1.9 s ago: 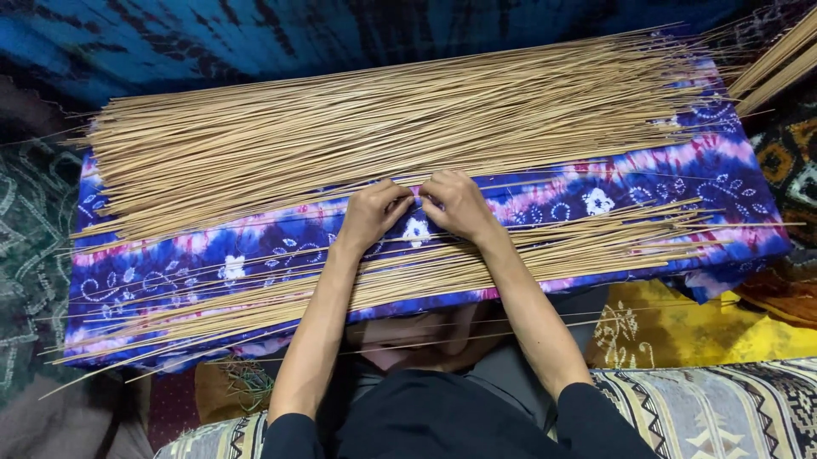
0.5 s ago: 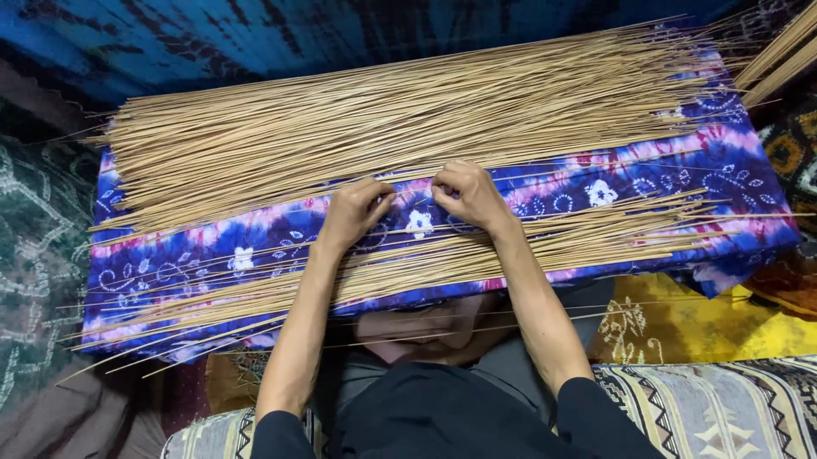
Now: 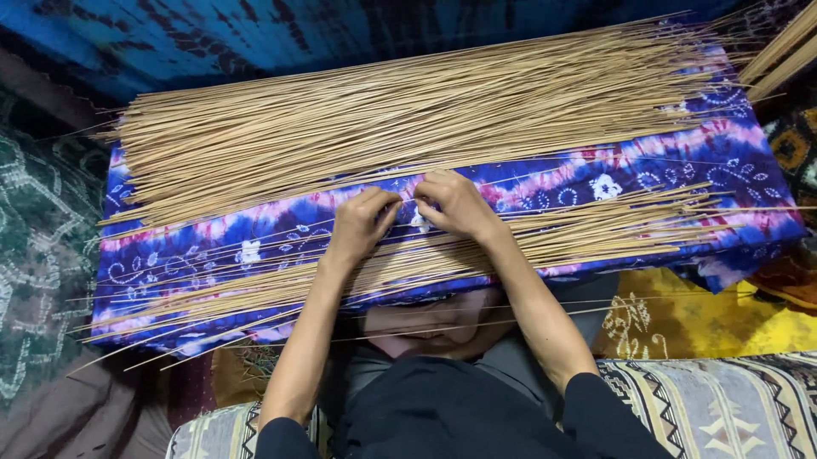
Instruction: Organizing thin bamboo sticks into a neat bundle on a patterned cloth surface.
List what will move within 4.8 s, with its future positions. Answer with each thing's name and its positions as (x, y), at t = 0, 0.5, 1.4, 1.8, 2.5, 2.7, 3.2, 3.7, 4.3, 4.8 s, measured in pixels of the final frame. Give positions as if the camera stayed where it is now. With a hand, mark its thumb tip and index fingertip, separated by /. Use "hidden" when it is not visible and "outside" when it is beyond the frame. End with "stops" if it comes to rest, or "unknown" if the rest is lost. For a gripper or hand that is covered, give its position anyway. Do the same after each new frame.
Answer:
bundle of thin bamboo sticks: (421, 260) (421, 260) (421, 260) (421, 260) (421, 260) (421, 260) (421, 260) (442, 254) (445, 257) (446, 287)
single thin bamboo stick: (408, 200) (424, 213) (419, 225) (407, 224) (422, 222) (422, 222) (422, 222) (422, 222) hidden hidden
pair of thin bamboo sticks: (440, 328) (440, 328) (440, 328) (440, 328) (469, 327) (466, 322) (460, 270) hidden hidden hidden
left hand: (400, 205)/(403, 201) (405, 218)/(407, 215) (205, 235)/(208, 245) (374, 233)/(380, 225) (463, 337)/(467, 335) (445, 336)/(452, 308) (350, 284)/(349, 283) (412, 300)/(400, 242) (409, 293)/(396, 247) (391, 292)/(384, 293)
right hand: (413, 201)/(420, 202) (441, 213)/(446, 213) (465, 215)/(465, 214) (402, 224)/(403, 221) (479, 338)/(487, 324) (499, 330)/(502, 328) (542, 269)/(542, 266) (490, 294)/(488, 224) (495, 273)/(495, 226) (505, 273)/(507, 264)

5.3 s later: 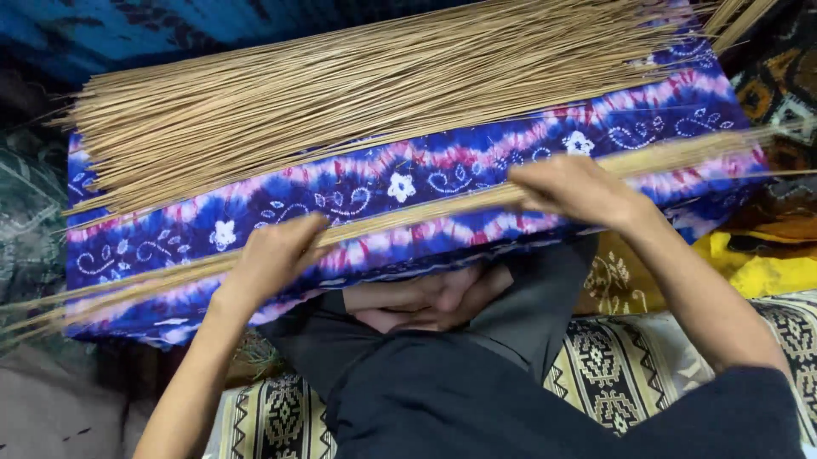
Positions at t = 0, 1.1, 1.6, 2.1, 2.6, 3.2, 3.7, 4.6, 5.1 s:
bundle of thin bamboo sticks: (419, 213) (424, 182) (411, 169) (406, 179) (400, 173) (406, 176) stops
left hand: (323, 252)/(323, 229) (385, 203)/(381, 200) (366, 202)/(364, 192) (357, 213)/(364, 199) (356, 208)/(361, 194) (362, 208)/(365, 194) stops
right hand: (527, 203)/(509, 181) (470, 188)/(468, 172) (465, 175)/(461, 161) (465, 177)/(456, 166) (462, 173)/(450, 161) (466, 175)/(458, 161) stops

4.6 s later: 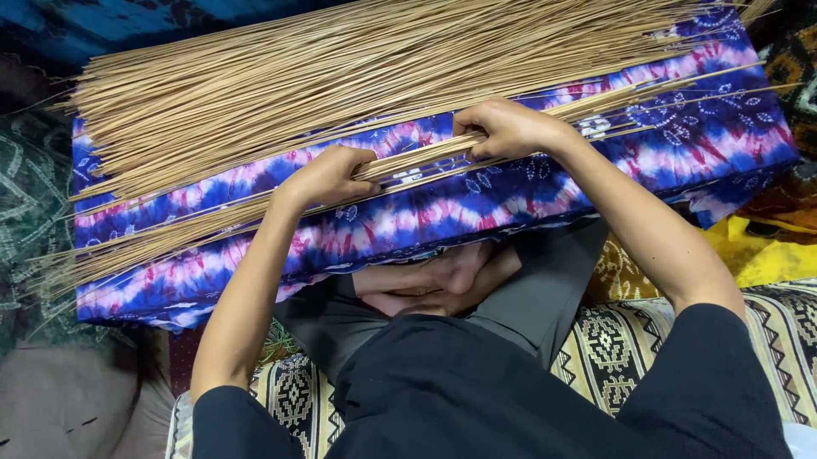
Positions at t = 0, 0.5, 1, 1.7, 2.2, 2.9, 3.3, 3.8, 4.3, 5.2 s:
bundle of thin bamboo sticks: (416, 157) (416, 157) (416, 158) (415, 157) (418, 157) (448, 131) (456, 137) (432, 151) (423, 150) (418, 149)
left hand: (370, 191)/(370, 180) (373, 187)/(369, 179) (369, 187)/(369, 182) (369, 187)/(368, 181) (372, 190)/(369, 182) (431, 149)/(413, 149) (453, 157)/(434, 147) (408, 173)/(402, 164) (405, 171)/(381, 170) (396, 175)/(378, 176)
right hand: (473, 160)/(465, 146) (475, 161)/(467, 147) (475, 161)/(467, 148) (474, 160)/(464, 146) (475, 163)/(466, 148) (496, 137)/(492, 121) (486, 147)/(493, 133) (467, 160)/(460, 152) (458, 164)/(469, 151) (457, 159)/(465, 147)

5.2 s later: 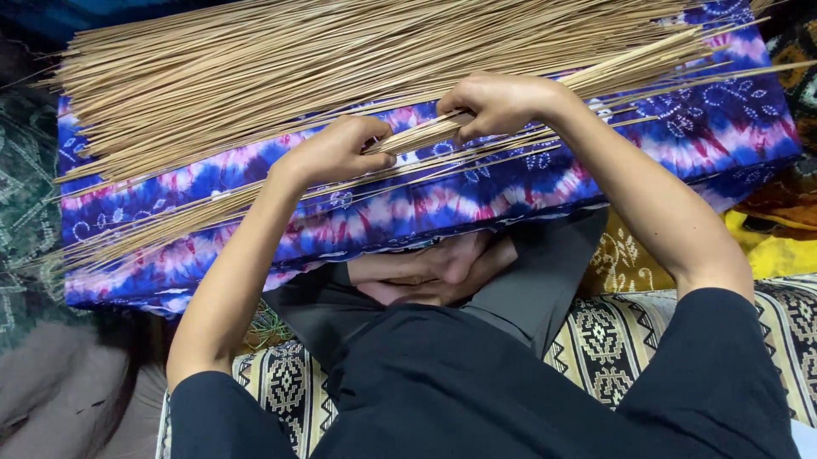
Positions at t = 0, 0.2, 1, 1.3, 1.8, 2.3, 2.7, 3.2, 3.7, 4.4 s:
left hand: (393, 161)/(374, 162) (391, 160)/(372, 159) (386, 157)/(368, 158) (384, 158)/(381, 158) (399, 157)/(374, 152) (400, 161)/(394, 139) (388, 167)/(374, 157) stops
right hand: (457, 146)/(465, 134) (458, 143)/(462, 133) (457, 143)/(467, 133) (456, 140)/(458, 136) (458, 133)/(462, 128) (458, 132)/(458, 132) (448, 154)/(452, 145) stops

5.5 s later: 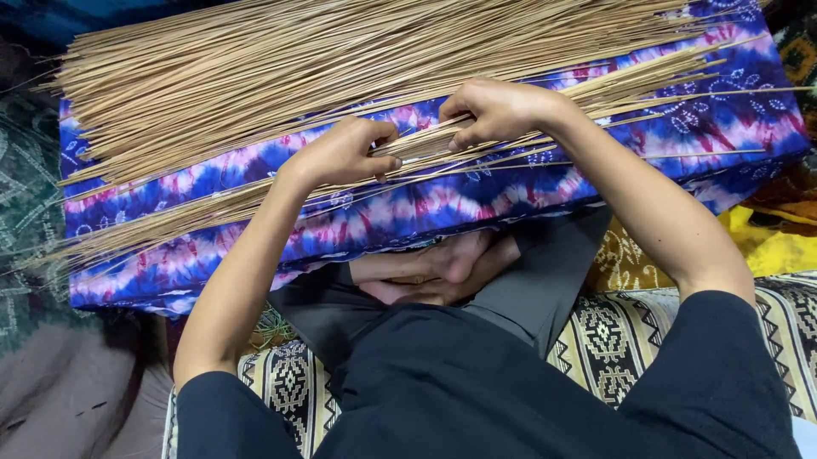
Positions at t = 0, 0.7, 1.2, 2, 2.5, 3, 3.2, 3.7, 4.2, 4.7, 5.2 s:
bundle of thin bamboo sticks: (419, 142) (415, 137) (420, 130) (429, 79) (427, 102) (385, 60) outside (401, 106) (411, 153) stops
left hand: (397, 164)/(379, 161) (394, 159)/(386, 154) (390, 162)/(394, 148) (391, 110)/(367, 101) (398, 132)/(384, 132) (355, 89)/(376, 59) (327, 42)/(334, 49) (398, 124)/(391, 115) (388, 166)/(391, 164) (392, 168)/(391, 159) (401, 168)/(383, 164)
right hand: (451, 150)/(455, 144) (450, 145)/(458, 133) (465, 136)/(466, 130) (480, 88)/(513, 73) (460, 115)/(456, 82) (400, 224)/(407, 162) (396, 225)/(405, 162) (436, 199)/(435, 190) (445, 158)/(441, 142) stops

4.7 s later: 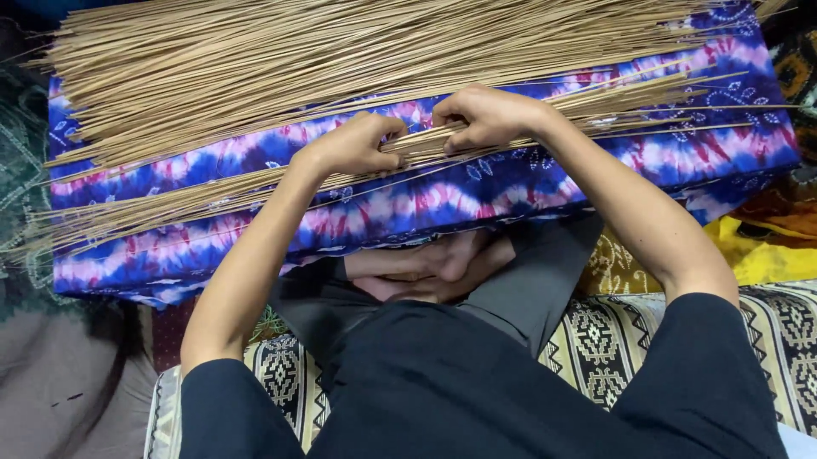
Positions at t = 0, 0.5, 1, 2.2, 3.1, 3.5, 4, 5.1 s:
left hand: (395, 162)/(395, 153) (403, 161)/(386, 157) (391, 159)/(375, 155) (394, 159)/(379, 150) (387, 159)/(379, 155) (387, 167)/(370, 159) (392, 158)/(379, 155) (399, 162)/(380, 153)

